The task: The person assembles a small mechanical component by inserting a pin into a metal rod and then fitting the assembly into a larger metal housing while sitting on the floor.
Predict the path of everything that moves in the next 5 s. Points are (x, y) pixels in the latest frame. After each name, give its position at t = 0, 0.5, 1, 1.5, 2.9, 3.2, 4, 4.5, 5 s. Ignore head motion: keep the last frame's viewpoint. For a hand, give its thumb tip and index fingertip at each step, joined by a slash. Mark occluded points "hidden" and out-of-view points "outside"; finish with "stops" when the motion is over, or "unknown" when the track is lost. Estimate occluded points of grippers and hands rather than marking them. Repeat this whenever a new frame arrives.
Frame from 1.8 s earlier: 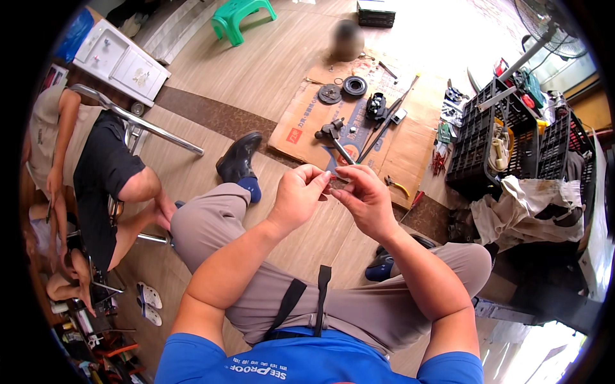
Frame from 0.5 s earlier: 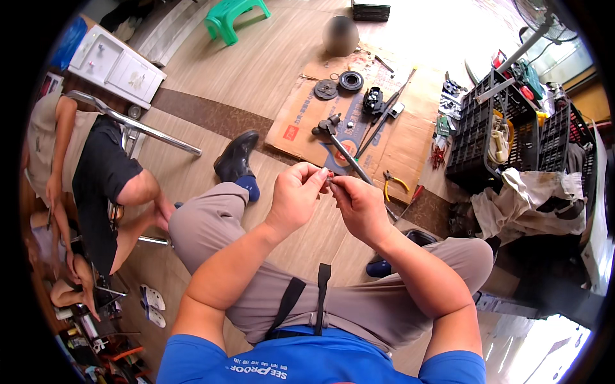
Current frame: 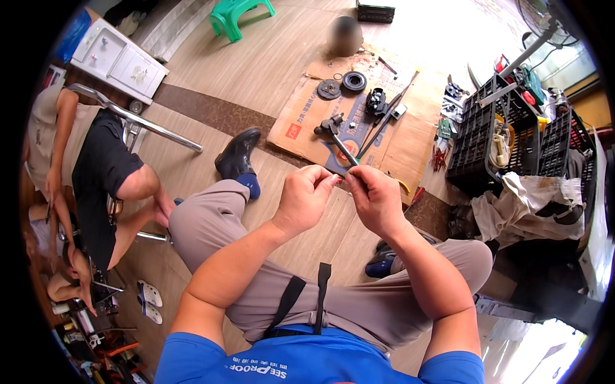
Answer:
small red and metal component: (339, 180) (342, 183) (330, 169) (335, 172) (321, 156) (326, 156) (346, 175) (344, 173) (340, 173)
left hand: (332, 178)/(332, 183) (335, 179)/(338, 185) (324, 165)/(328, 172) (328, 168)/(334, 175) (316, 152)/(320, 159) (321, 154)/(322, 160) (339, 174)/(336, 178) (336, 169)/(338, 177) (334, 169)/(334, 177)
right hand: (349, 179)/(351, 176) (350, 176)/(351, 175) (336, 194)/(337, 190) (347, 193)/(349, 189) (342, 189)/(341, 197) (369, 174)/(368, 162) (352, 176)/(353, 177) (349, 177)/(349, 178) (346, 190)/(347, 187)

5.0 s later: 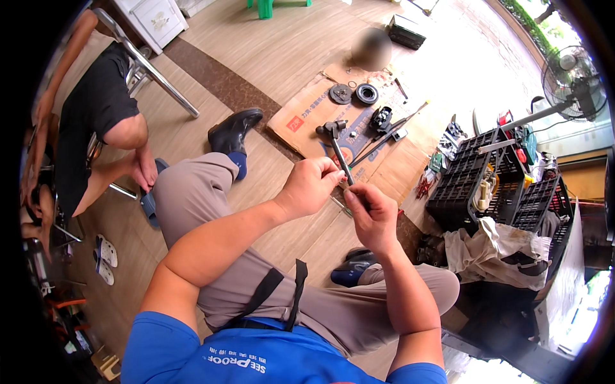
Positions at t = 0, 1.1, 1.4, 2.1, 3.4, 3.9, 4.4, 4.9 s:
small red and metal component: (344, 178) (340, 167) (341, 163) (345, 175) stops
left hand: (340, 173)/(337, 180) (336, 162)/(337, 171) (337, 158)/(338, 167) (342, 168)/(343, 177) stops
right hand: (348, 195)/(350, 193) (348, 200)/(350, 199) (362, 191)/(363, 182) (343, 187)/(342, 185) (342, 196)/(344, 191) (355, 194)/(357, 190) (346, 200)/(346, 190) (352, 198)/(351, 193)

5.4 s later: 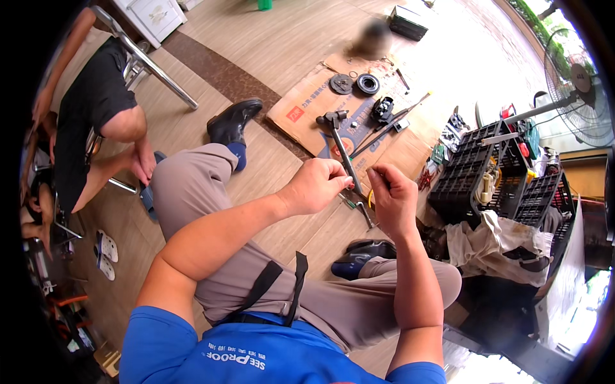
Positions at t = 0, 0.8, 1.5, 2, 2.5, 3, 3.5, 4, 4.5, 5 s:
small red and metal component: (351, 185) (342, 154) (348, 166) (353, 182) (342, 158) (343, 161) (351, 189) (344, 160) (327, 132) (343, 157)
left hand: (348, 178)/(344, 185) (337, 149)/(336, 158) (344, 158)/(342, 167) (351, 176)/(347, 184) (339, 152)/(338, 162) (340, 153)/(342, 163) (350, 184)/(344, 187) (340, 155)/(341, 164) (320, 127)/(321, 135) (340, 151)/(340, 159)
right hand: (371, 172)/(372, 171) (363, 172)/(362, 165) (346, 179)/(345, 177) (364, 169)/(365, 171) (343, 186)/(342, 187) (341, 189)/(342, 187) (370, 172)/(372, 172) (359, 174)/(356, 178) (365, 189)/(358, 179) (347, 166)/(341, 160)

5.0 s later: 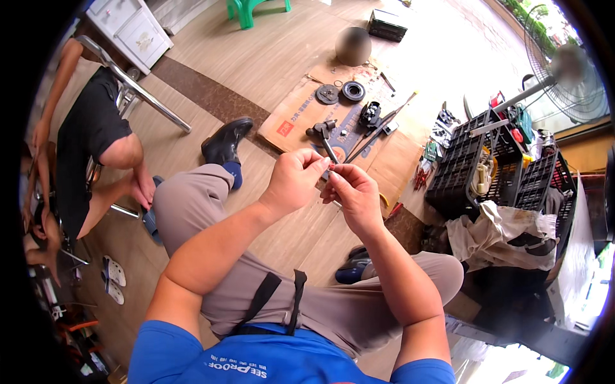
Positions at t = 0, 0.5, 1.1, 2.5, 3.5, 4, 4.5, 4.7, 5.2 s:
right hand: (335, 174)/(329, 168) (334, 180)/(335, 180) (337, 180)/(339, 178) (348, 175)/(344, 177) (332, 176)/(327, 170) (333, 180)/(333, 179) stops

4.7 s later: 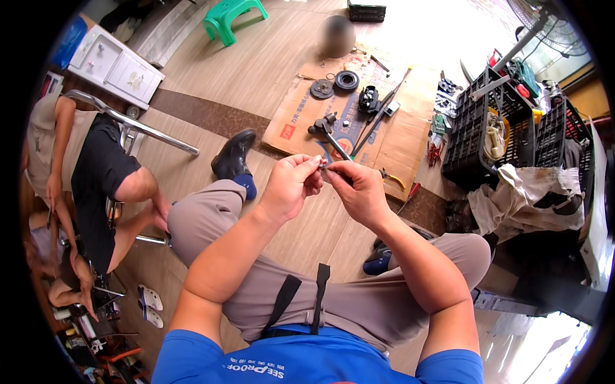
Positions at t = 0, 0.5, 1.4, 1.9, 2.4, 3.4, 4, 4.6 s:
left hand: (315, 157)/(320, 165) (322, 159)/(324, 168) (311, 154)/(317, 161) (320, 158)/(322, 168) (322, 161)/(325, 169) (324, 166)/(329, 160) stops
right hand: (330, 175)/(331, 171) (331, 176)/(331, 172) (334, 178)/(333, 172) (333, 185)/(328, 178) (332, 185)/(329, 181) (337, 188)/(332, 184) (351, 177)/(349, 166) (340, 176)/(339, 163)

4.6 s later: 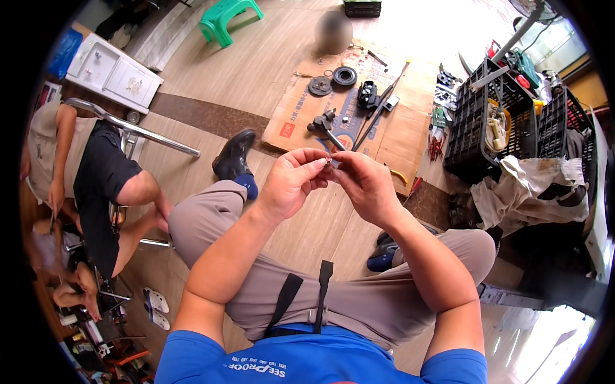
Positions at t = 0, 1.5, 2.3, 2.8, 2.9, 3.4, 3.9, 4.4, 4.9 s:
small red and metal component: (330, 161) (332, 164) (329, 163) (334, 167) (334, 168) (343, 179) (339, 174) (336, 167) (331, 163)
left hand: (319, 161)/(327, 156) (321, 164)/(326, 157) (320, 163)/(325, 155) (329, 169)/(331, 162) (329, 169)/(330, 162) (338, 181)/(343, 173) (334, 176)/(338, 168) (327, 169)/(332, 162) (322, 163)/(326, 155)
right hand: (338, 172)/(337, 159) (337, 175)/(339, 169) (338, 176)/(339, 172) (345, 174)/(344, 170) (346, 173)/(346, 169) (348, 166)/(349, 162) (348, 158)/(348, 158) (344, 161)/(344, 161) (336, 176)/(338, 171)

